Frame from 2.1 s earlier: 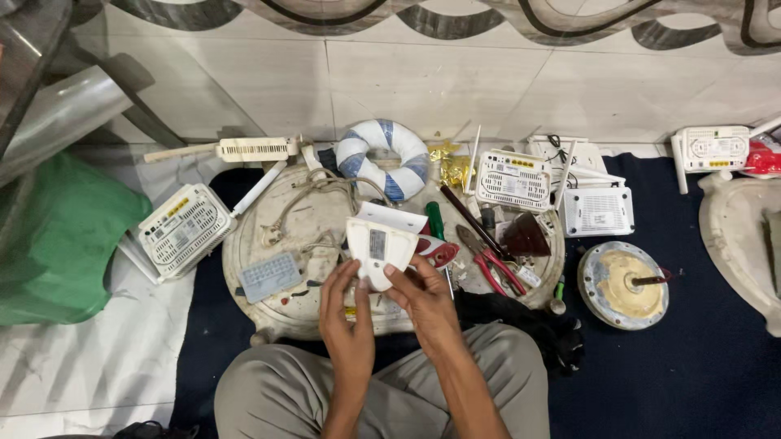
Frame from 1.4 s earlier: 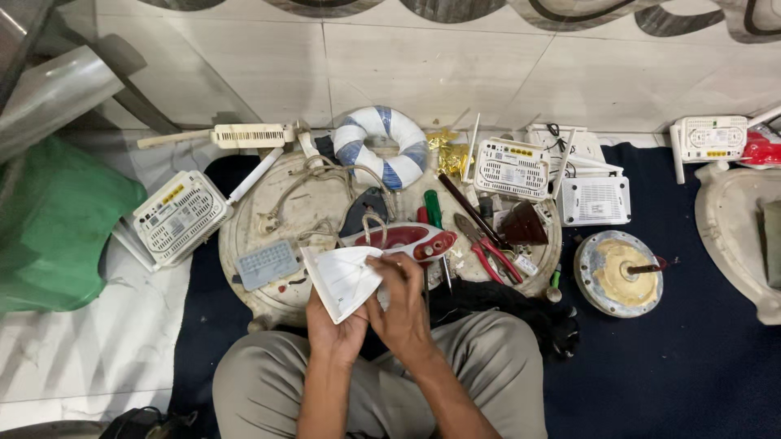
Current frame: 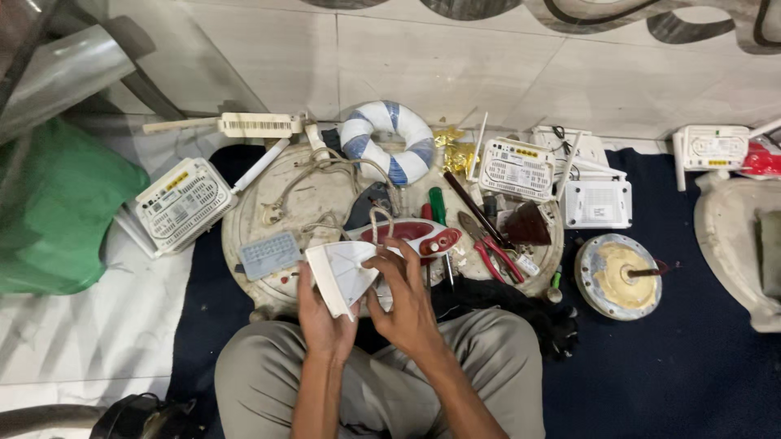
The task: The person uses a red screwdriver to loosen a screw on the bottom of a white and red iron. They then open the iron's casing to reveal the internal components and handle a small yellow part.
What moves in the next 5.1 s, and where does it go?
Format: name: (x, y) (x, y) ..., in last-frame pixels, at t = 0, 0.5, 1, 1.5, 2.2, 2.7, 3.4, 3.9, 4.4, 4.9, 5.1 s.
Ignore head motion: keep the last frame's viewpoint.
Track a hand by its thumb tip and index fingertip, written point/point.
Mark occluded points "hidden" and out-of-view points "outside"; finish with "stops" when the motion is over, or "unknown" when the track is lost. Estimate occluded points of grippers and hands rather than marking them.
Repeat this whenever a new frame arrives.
white plastic iron end cover: (342, 273) (327, 272) (329, 281) (304, 257) (300, 242) (311, 226) stops
white and red iron body: (409, 237) (409, 237) (409, 237) (409, 237) (409, 237) (409, 237) (410, 228) (403, 227) (383, 205) (375, 212) (366, 208)
gray iron soleplate: (371, 205) (371, 205) (371, 205) (371, 205) (371, 205) (371, 205) (371, 205) (371, 205) (387, 240) (401, 268) (400, 267)
left hand: (301, 264)/(336, 251) (314, 270)/(333, 258) (326, 270)/(316, 241) (300, 237)/(305, 250) (283, 234)/(292, 257) (347, 256)/(342, 245) (369, 261)/(353, 258) (366, 245)/(349, 222) (348, 230)/(325, 218) (349, 232)/(341, 222) (343, 231)/(338, 223)
right hand: (374, 292)/(368, 264) (357, 296)/(349, 265) (347, 287)/(337, 272) (321, 276)/(312, 262) (348, 283)/(341, 274) (391, 268)/(387, 267) (395, 243)/(396, 240) (381, 250)/(379, 241) (415, 263)/(411, 265) (406, 259)/(393, 256) (405, 265)/(390, 260)

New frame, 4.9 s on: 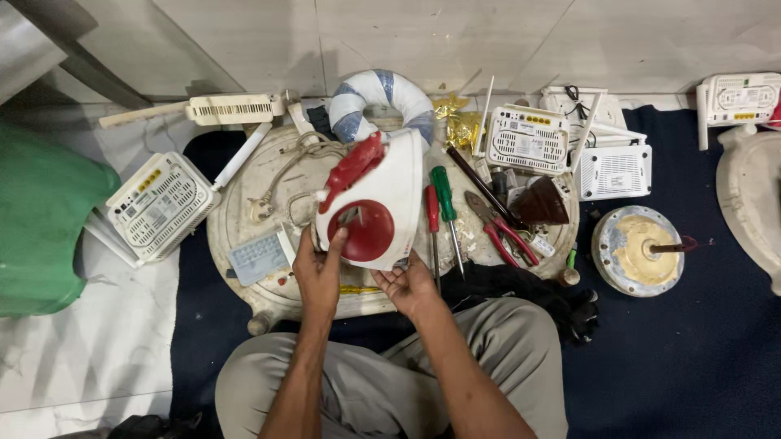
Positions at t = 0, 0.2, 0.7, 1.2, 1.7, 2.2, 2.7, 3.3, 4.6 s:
white and red iron body: (371, 201) (361, 198) (354, 200) (331, 207) (295, 256) (287, 228) (286, 226) (288, 214) (284, 214)
gray iron soleplate: (403, 260) (401, 258) (404, 230) (402, 224) (407, 219) (410, 217) (403, 220) (406, 228) (395, 239)
left hand: (342, 232)/(332, 219) (336, 231)/(329, 220) (333, 231)/(325, 218) (318, 235)/(311, 222) (319, 251)/(323, 237) (321, 250)/(322, 241) (348, 251)/(350, 245) (353, 252)/(337, 237) (346, 257)/(340, 244)
right hand: (408, 248)/(392, 244) (407, 253)/(390, 249) (405, 244)/(392, 250) (400, 252)/(394, 246) (408, 249)/(407, 234) (409, 247)/(413, 229) (395, 251)/(398, 236) (388, 260)/(395, 243) (381, 276)/(389, 257)

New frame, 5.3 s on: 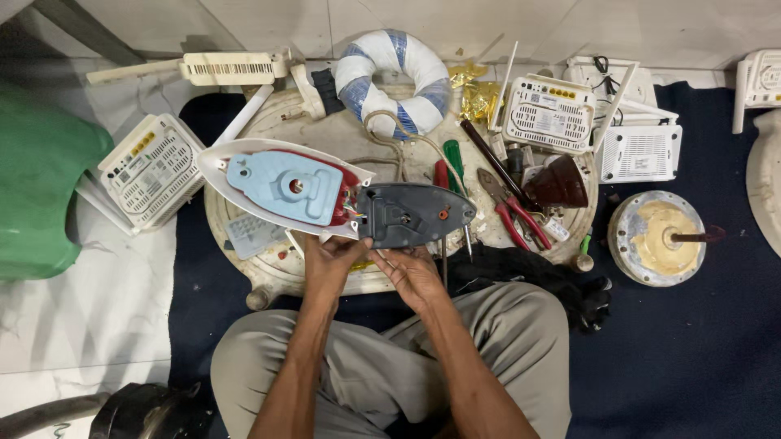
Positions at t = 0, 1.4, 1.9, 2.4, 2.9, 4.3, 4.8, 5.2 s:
white and red iron body: (283, 185) (282, 189) (278, 176) (279, 167) (318, 116) (369, 100) stops
gray iron soleplate: (412, 215) (409, 210) (390, 224) (390, 223) (371, 225) (378, 210) stops
left hand: (368, 245)/(337, 218) (370, 244)/(358, 252) (350, 234)/(331, 245) (362, 233)/(343, 223) (337, 225)/(327, 207) (373, 232)/(343, 200) (352, 263)/(350, 259) (356, 266)/(346, 256)
right hand: (387, 253)/(396, 230) (387, 250)/(400, 228) (362, 257)/(367, 240) (379, 262)/(372, 260) (386, 272)/(409, 228) (384, 276)/(411, 233) (390, 271)/(416, 236) (388, 270)/(411, 243)

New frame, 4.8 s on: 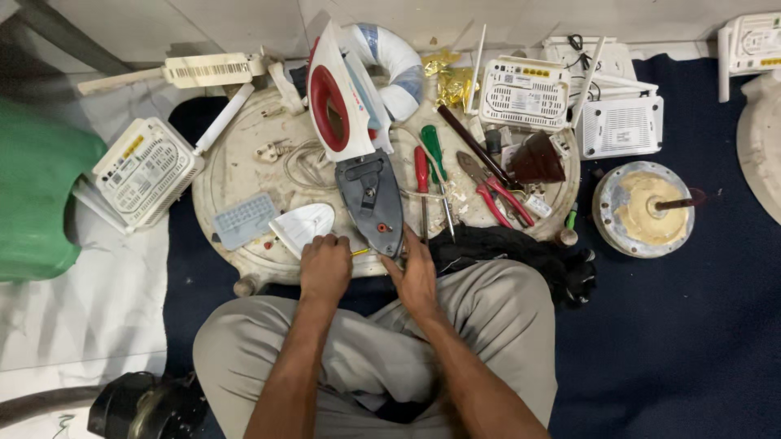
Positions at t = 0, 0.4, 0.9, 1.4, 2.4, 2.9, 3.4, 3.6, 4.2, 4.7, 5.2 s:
small yellow screwdriver: (359, 252) (333, 250) (353, 256) (368, 234) (374, 228) (376, 230) (387, 234) (385, 230) (382, 234) (387, 228) (391, 223)
left hand: (346, 252)/(344, 248) (346, 251)/(336, 242) (368, 262)/(363, 248) (380, 245)/(383, 227) (382, 240)/(385, 224) (383, 244)/(385, 227) (396, 247)/(392, 231) (390, 247)/(394, 224) (391, 250)/(394, 231) (396, 248)/(397, 227) (398, 244)/(400, 227)
right hand: (381, 257)/(406, 223) (379, 257)/(402, 230) (383, 260)/(394, 232) (386, 259)/(385, 246) (390, 259)/(393, 241) (390, 258)/(393, 243) (391, 255)/(395, 243) (392, 255)/(394, 244) (387, 255)/(393, 233) (391, 255)/(392, 244) (387, 252)/(389, 246)

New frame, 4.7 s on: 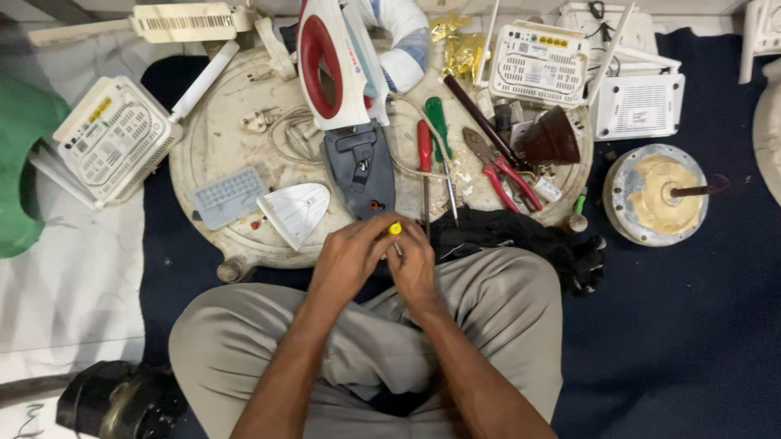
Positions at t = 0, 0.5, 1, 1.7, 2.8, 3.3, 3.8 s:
gray iron soleplate: (361, 173) (361, 172) (359, 171) (360, 162) (362, 157) (359, 153) (358, 152)
small yellow screwdriver: (395, 228) (399, 225) (393, 224) (395, 204) (388, 202) (395, 196) (386, 198)
left hand: (396, 238)/(397, 215) (399, 233)/(400, 215) (395, 230)/(386, 219) (388, 214)/(397, 189) (396, 210)/(396, 192) (390, 213)/(395, 188) (382, 208)/(384, 190)
right hand: (388, 242)/(389, 230) (384, 239)/(386, 232) (381, 240)/(389, 219) (388, 227)/(392, 213) (393, 222)/(390, 209) stops

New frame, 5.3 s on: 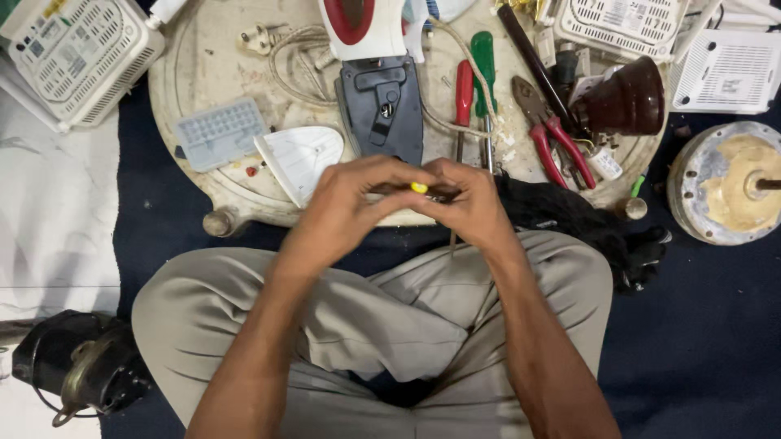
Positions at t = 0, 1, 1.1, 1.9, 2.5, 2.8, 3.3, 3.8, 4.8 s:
small yellow screwdriver: (419, 188) (419, 184) (420, 182) (420, 180) (428, 183) (425, 180) hidden hidden (431, 175)
left hand: (419, 198)/(425, 174) (428, 190)/(410, 180) (429, 187)/(413, 177) (426, 184)/(417, 169) (433, 181)/(423, 172) (427, 195)/(405, 183) (417, 189)/(414, 186) (407, 200)/(410, 190) (429, 187)/(434, 171)

